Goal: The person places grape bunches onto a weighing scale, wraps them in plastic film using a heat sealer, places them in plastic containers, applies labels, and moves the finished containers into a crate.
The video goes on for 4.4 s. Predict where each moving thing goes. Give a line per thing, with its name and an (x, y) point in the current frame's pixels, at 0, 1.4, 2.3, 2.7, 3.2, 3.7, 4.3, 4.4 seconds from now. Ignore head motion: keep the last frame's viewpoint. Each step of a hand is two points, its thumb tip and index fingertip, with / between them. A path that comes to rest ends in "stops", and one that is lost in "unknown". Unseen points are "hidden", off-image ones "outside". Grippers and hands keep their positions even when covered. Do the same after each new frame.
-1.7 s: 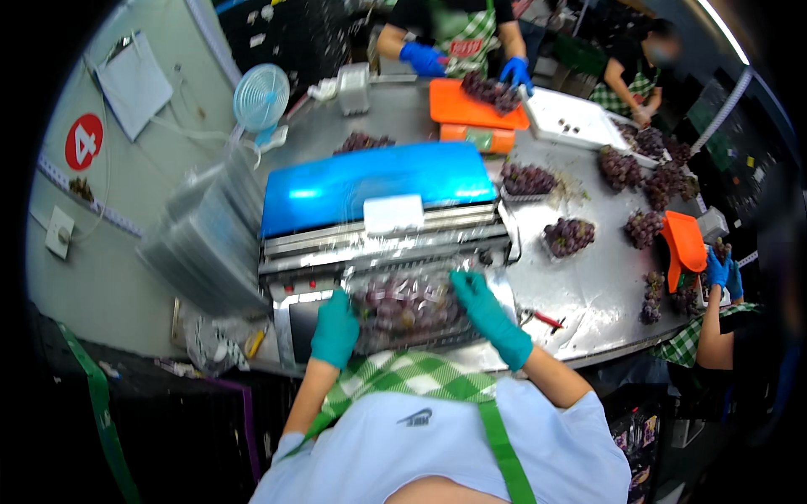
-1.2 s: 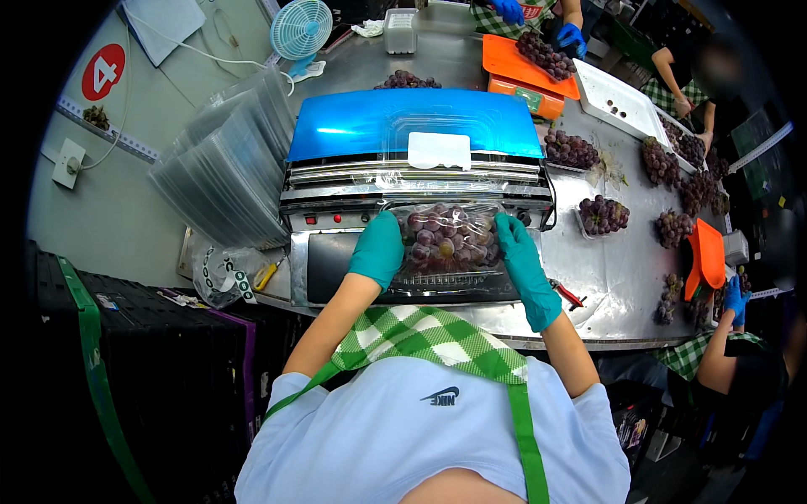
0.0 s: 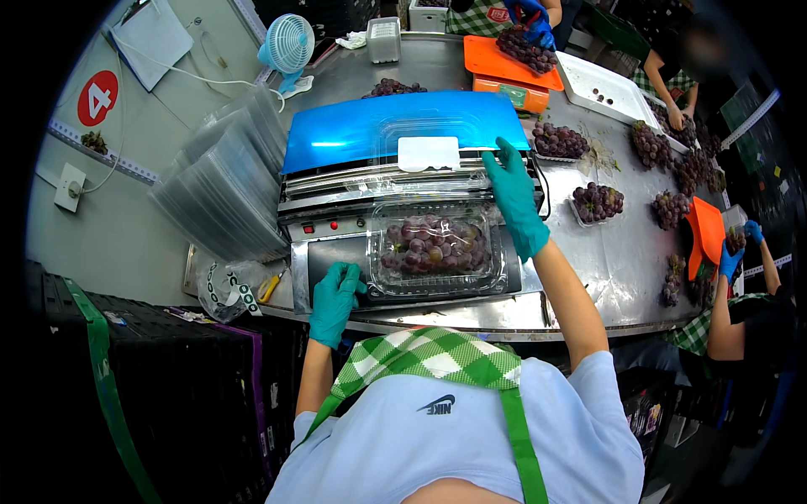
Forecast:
clear clamshell box with purple label: (432, 227) (434, 248) (566, 464) outside (581, 494) (603, 469) stops
black plastic crate: (646, 422) (646, 422) (646, 422) (646, 422) (646, 422) (646, 422) (645, 472) (652, 474)
left hand: (357, 270)/(359, 274) (378, 295)/(382, 293) (544, 447)/(543, 448) (552, 484)/(547, 482) (573, 413)/(565, 419) (614, 404)/(607, 407) (626, 391)/(624, 377) (629, 393)/(625, 382)
right hand: (487, 156)/(501, 143) (495, 278)/(493, 276) (535, 488)/(533, 470) outside outside (596, 490)/(582, 491) (586, 487)/(581, 496) (587, 494)/(584, 502)

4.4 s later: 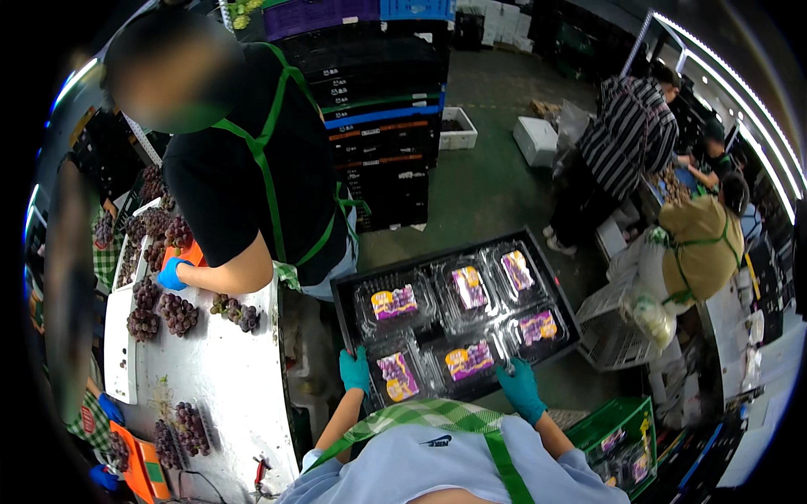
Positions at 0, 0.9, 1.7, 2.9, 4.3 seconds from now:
clear clamshell box with purple label: (468, 362) (449, 371) (466, 381) (529, 177) (501, 82)
black plastic crate: (454, 323) (446, 331) (459, 328) (522, 165) (501, 84)
left hand: (361, 348)/(351, 352) (345, 348)/(336, 361) (344, 389)/(340, 397) (457, 149)/(453, 160) (464, 65)/(458, 70)
right hand: (498, 373)/(514, 359) (531, 284)/(533, 286) (541, 266)/(544, 272) (581, 151)/(582, 156) (540, 79)/(541, 82)

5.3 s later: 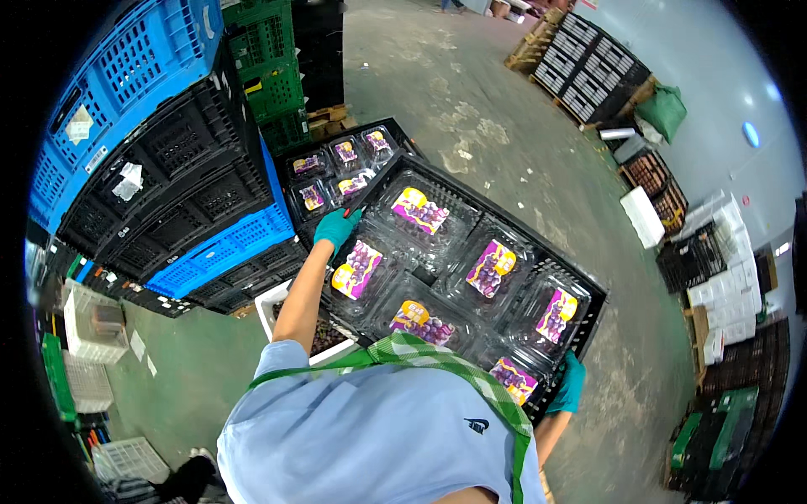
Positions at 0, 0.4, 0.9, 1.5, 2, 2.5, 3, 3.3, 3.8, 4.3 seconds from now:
clear clamshell box with purple label: (422, 324) (465, 248) (444, 204) (380, 162) (375, 162) (367, 159) (367, 159) (367, 159) (367, 159) hidden
black plastic crate: (460, 287) (468, 214) (437, 187) (377, 156) (369, 158) (364, 157) stops
left hand: (361, 211)/(350, 218) (353, 188)/(339, 200) (329, 195)/(320, 214) (288, 179)/(284, 192) (291, 180)/(285, 190) (362, 249)/(347, 258) (468, 339)/(467, 352) (499, 357)/(500, 365) (504, 422)/(504, 424) (372, 491)/(375, 495)
right hand: (569, 351)/(560, 355) (579, 231)/(576, 239) (530, 159)/(531, 167) (449, 120)/(452, 123) (442, 128)/(444, 129) (439, 129)/(441, 131) (427, 131)/(428, 135) (428, 135)/(427, 125) (392, 189)/(386, 171) (297, 316)/(300, 314)

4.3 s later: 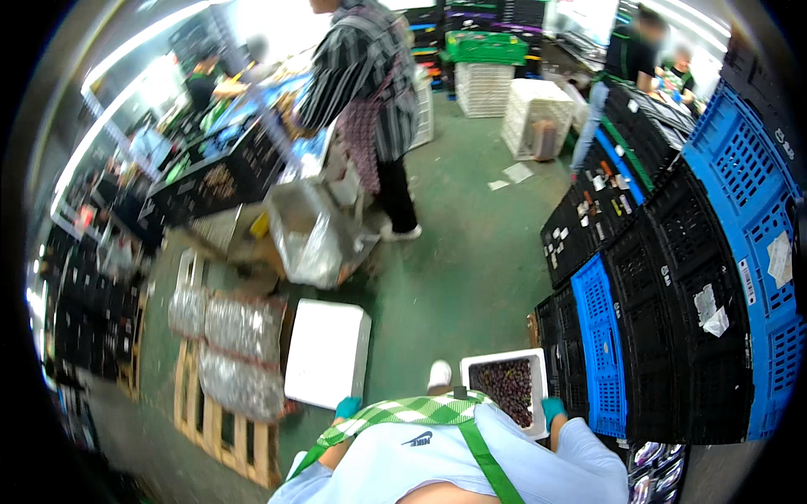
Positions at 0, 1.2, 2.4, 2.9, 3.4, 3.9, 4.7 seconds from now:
black folding crate: (649, 120) (686, 139) (615, 105) (556, 93) (556, 91) (552, 97) (559, 101)
left hand: (363, 403)/(357, 400) (475, 143)/(474, 147) (469, 102)/(468, 105) (467, 61)/(465, 63) (473, 54)/(471, 56) (504, 36)/(505, 36) (536, 56)/(533, 57)
right hand: (542, 406)/(542, 407) (692, 124)/(698, 134) (614, 100)/(628, 97) (565, 88)/(578, 89) (555, 85)/(569, 88) (546, 92)/(559, 96) (545, 91)/(559, 98)

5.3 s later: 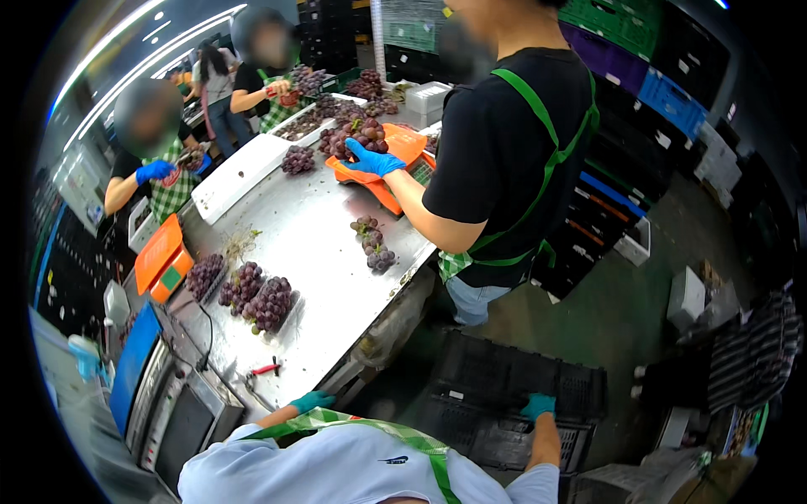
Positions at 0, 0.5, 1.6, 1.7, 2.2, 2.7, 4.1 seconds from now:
black folding crate: (511, 409) (515, 402) (523, 396) (526, 400) (534, 407) (524, 411) (511, 410)
left hand: (333, 411)/(332, 408) (472, 414)/(478, 410) (490, 464)/(501, 460) (487, 479)/(497, 474) (480, 435)/(482, 429) (479, 440)/(476, 434) (437, 406)/(449, 391)
right hand: (521, 411)/(530, 396) (546, 350)/(557, 338) (539, 406)/(546, 404) (547, 409)/(554, 406) (615, 413)/(621, 415) (615, 410)/(621, 416) (590, 442)/(600, 424)

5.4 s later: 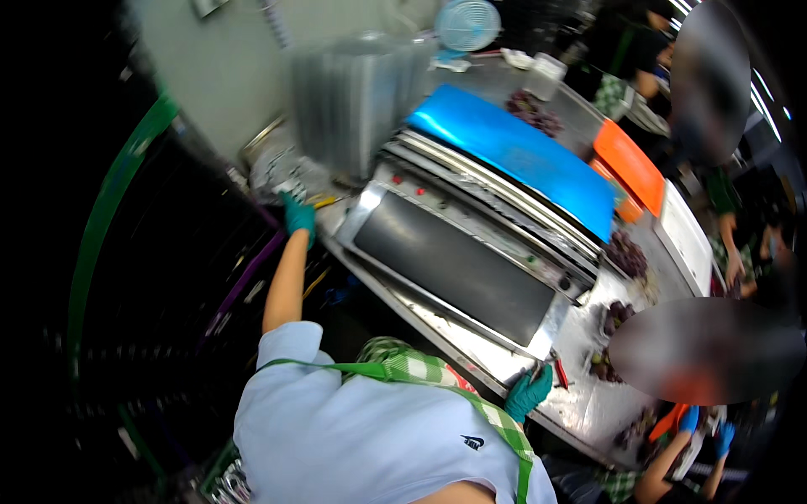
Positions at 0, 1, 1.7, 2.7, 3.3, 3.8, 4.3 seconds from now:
strip of stickers: (288, 186) (565, 481) (545, 499) (543, 486) (535, 483) (528, 475) (554, 476)
left hand: (304, 206)/(279, 193) (584, 473)/(589, 472) (549, 496)/(558, 491) (560, 490)/(558, 489) (532, 502)/(534, 495) (530, 484)/(537, 478) (564, 488)/(565, 468)
right hand: (531, 372)/(547, 366) (576, 493)/(608, 484) outside/(571, 503) outside/(519, 500) outside stops

